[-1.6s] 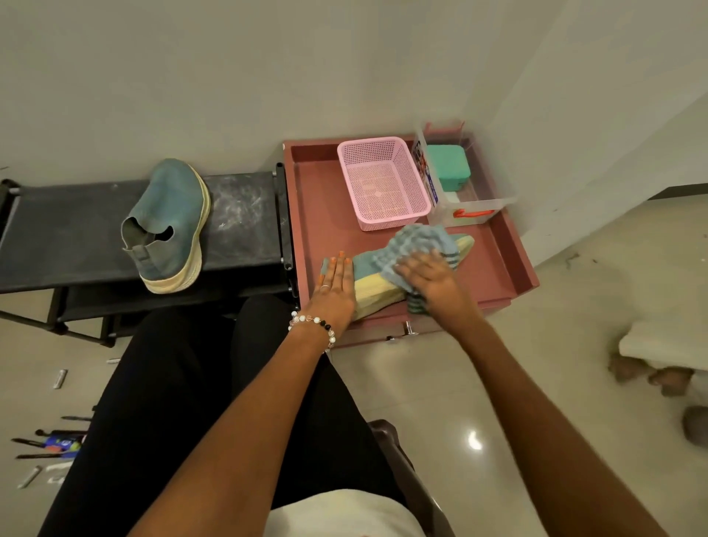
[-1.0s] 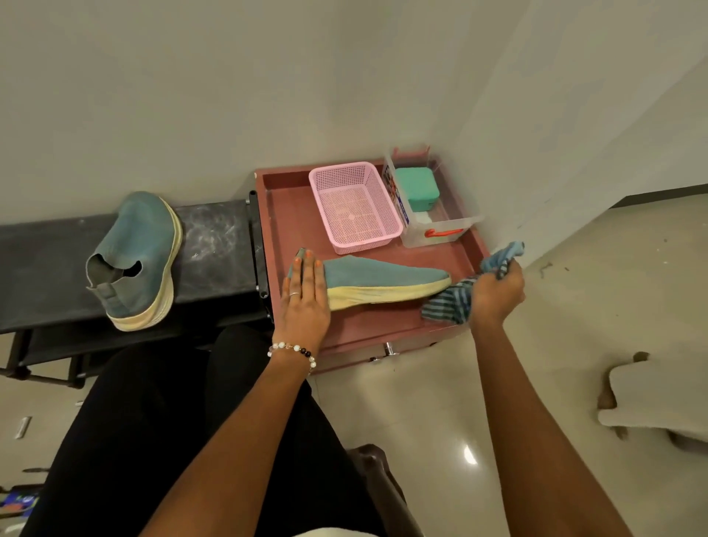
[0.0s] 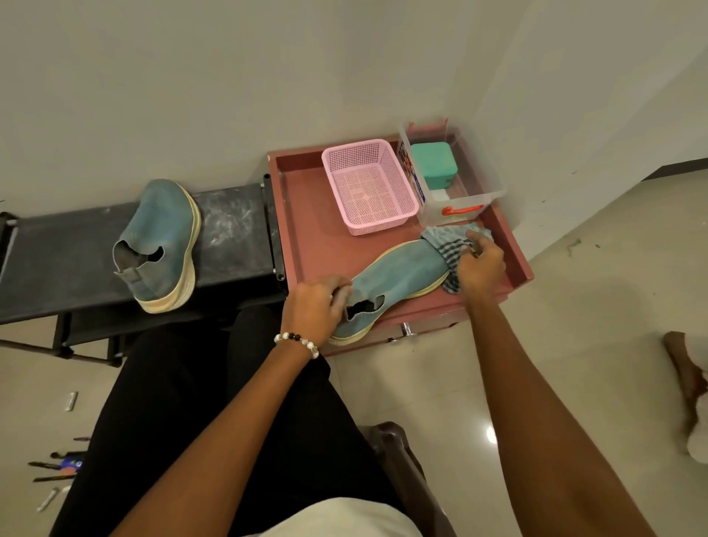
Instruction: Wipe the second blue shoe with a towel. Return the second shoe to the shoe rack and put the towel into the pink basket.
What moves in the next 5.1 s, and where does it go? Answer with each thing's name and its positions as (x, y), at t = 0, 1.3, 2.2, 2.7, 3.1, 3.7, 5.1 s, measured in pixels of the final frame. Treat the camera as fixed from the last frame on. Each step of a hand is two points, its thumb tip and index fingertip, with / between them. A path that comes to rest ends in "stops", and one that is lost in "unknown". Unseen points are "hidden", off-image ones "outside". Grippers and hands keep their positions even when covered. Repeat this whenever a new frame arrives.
blue slip-on shoe: (393, 282) (283, 237) (89, 243) (103, 255) stops
blue checked towel: (454, 248) (460, 252) (460, 252) (460, 252) (460, 252) (456, 244) (315, 260)
left hand: (344, 285)/(347, 284) (207, 289)/(224, 289) (14, 281)/(29, 278) (32, 274)/(45, 274) (89, 243)/(103, 235) (356, 277)/(365, 278) (231, 218)/(250, 238)
right hand: (467, 253)/(467, 235) (281, 246)/(284, 225) (78, 240)/(87, 241) (102, 243)/(101, 243) (235, 248)/(227, 243) (439, 262)/(467, 253) (356, 212)/(342, 214)

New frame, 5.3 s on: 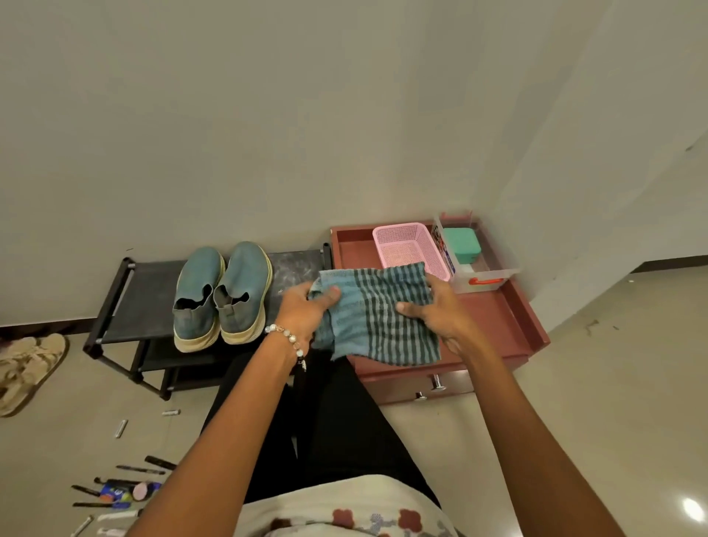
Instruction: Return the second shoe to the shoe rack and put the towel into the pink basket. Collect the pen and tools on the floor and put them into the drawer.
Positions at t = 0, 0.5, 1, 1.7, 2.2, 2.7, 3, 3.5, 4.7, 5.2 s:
blue checked towel: (376, 314) (376, 304) (382, 317) (396, 322) (399, 283) (401, 244) (400, 243) (408, 250) stops
reddish-brown drawer: (431, 381) (431, 381) (431, 381) (431, 381) hidden hidden hidden (439, 364) (460, 402) (455, 416)
left hand: (338, 288)/(341, 290) (372, 284)/(392, 285) (373, 307)/(372, 299) (388, 303)/(380, 289) (391, 269)/(379, 245) (388, 243)/(387, 233) (379, 255)/(385, 248) (425, 356)/(436, 356) (426, 443)/(432, 440) (250, 316)/(256, 305)
right hand: (394, 307)/(401, 283) (365, 317)/(365, 292) (388, 306)/(381, 289) (413, 308)/(406, 296) (407, 284)/(417, 270) (410, 245)/(408, 240) (412, 242)/(416, 236) (454, 388)/(453, 386) (472, 464)/(466, 461) (335, 306)/(324, 308)

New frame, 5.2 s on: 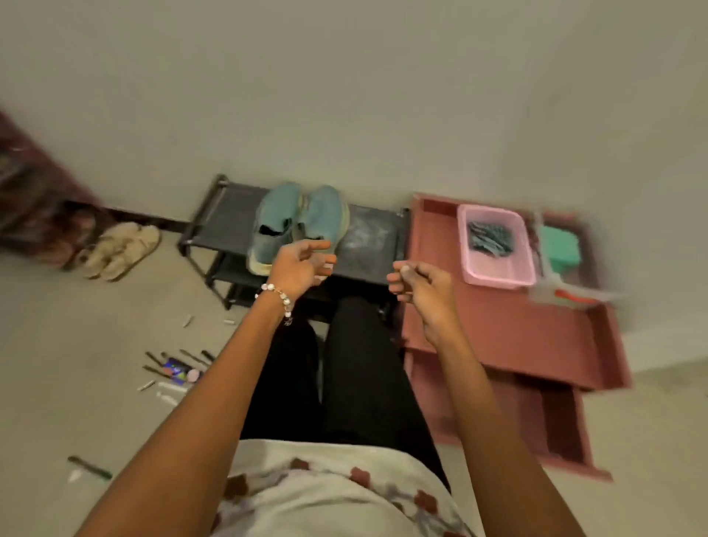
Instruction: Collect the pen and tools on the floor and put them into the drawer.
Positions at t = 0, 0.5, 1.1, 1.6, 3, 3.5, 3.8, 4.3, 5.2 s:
black marker: (208, 361) (208, 361) (208, 361) (206, 361) (56, 372) (128, 431) (151, 409) (138, 425) (119, 441)
white marker with black cap: hidden (205, 399) (205, 399) (205, 399) (205, 399) (191, 402) (197, 403) (160, 426) (134, 438)
white marker with black cap: (171, 391) (171, 391) (171, 391) (171, 391) (171, 391) (171, 391) (171, 391) (171, 391) (153, 432)
left hand: (322, 257)/(328, 248) (87, 349)/(92, 333) (143, 380)/(147, 369) (190, 387)/(191, 382) (62, 364)/(66, 361) (145, 424)/(145, 425) (169, 409)/(158, 409) (148, 422)/(153, 421) (139, 421)/(140, 429)
right hand: (405, 270)/(393, 269) (183, 260)/(174, 268) (198, 330)/(196, 332) (213, 369)/(219, 362) (137, 339)/(137, 344) (209, 410)/(208, 404) (203, 404)/(207, 397) (170, 387)/(180, 387) (167, 415)/(176, 405)

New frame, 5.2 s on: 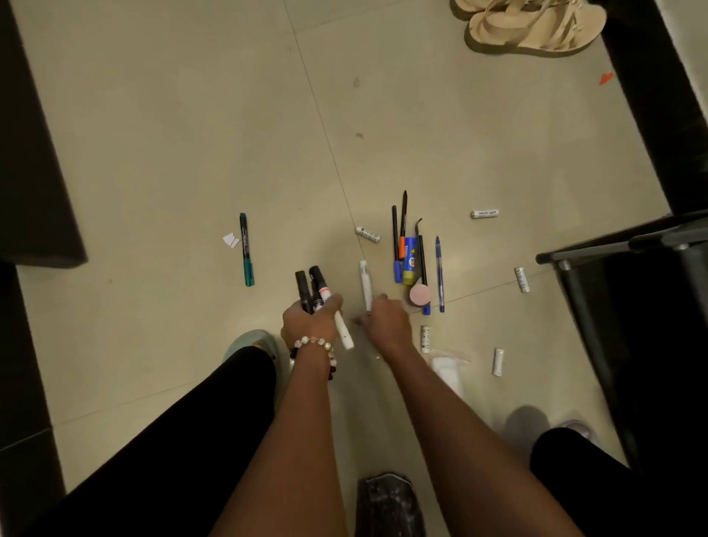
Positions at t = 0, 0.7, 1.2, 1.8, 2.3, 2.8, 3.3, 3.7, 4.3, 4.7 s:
black marker: (304, 293) outside hidden outside outside outside outside outside outside outside
white marker with black cap: (316, 303) outside hidden hidden outside outside outside outside outside hidden
white marker with black cap: (331, 307) outside hidden hidden hidden hidden hidden hidden hidden hidden
white marker with green cap: (366, 288) outside hidden outside outside hidden hidden hidden hidden hidden
left hand: (341, 297)/(331, 304) outside unknown
right hand: (361, 311)/(377, 308) outside unknown

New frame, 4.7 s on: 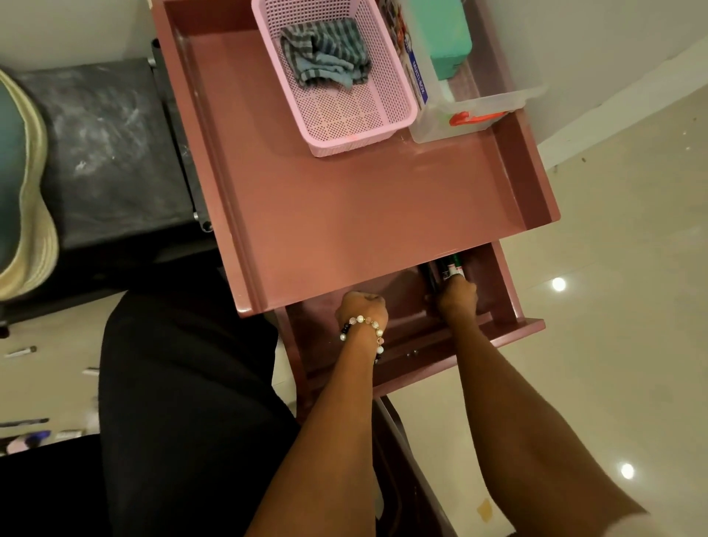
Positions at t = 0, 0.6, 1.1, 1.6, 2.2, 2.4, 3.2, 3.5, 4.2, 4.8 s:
blue ballpoint pen: (24, 422) (24, 422) (24, 422) (24, 422) outside outside outside outside outside outside
left hand: (377, 298)/(383, 299) (358, 272)/(366, 294) outside (13, 503)/(14, 496) outside outside outside outside outside outside
right hand: (430, 296)/(447, 290) (373, 340)/(379, 351) outside (45, 442)/(56, 437) outside outside outside outside outside outside

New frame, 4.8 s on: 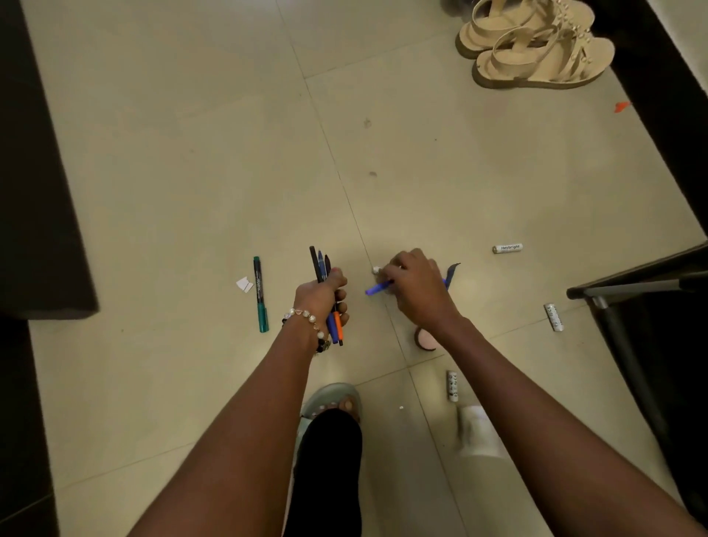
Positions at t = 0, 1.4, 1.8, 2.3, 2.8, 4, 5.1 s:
blue ballpoint pen: (325, 282) (244, 262) hidden hidden hidden hidden hidden
black pen with blue cap: (323, 295) (252, 273) hidden hidden hidden outside outside
black pen with orange cap: (334, 299) (276, 284) hidden hidden hidden hidden outside
black pen with blue cap: (393, 283) (276, 273) hidden hidden hidden outside outside
black pen with teal cap: (260, 293) (354, 279) hidden hidden hidden hidden hidden
left hand: (339, 270)/(348, 285) (267, 268)/(281, 257) unknown
right hand: (390, 290)/(383, 281) (349, 261)/(353, 250) unknown

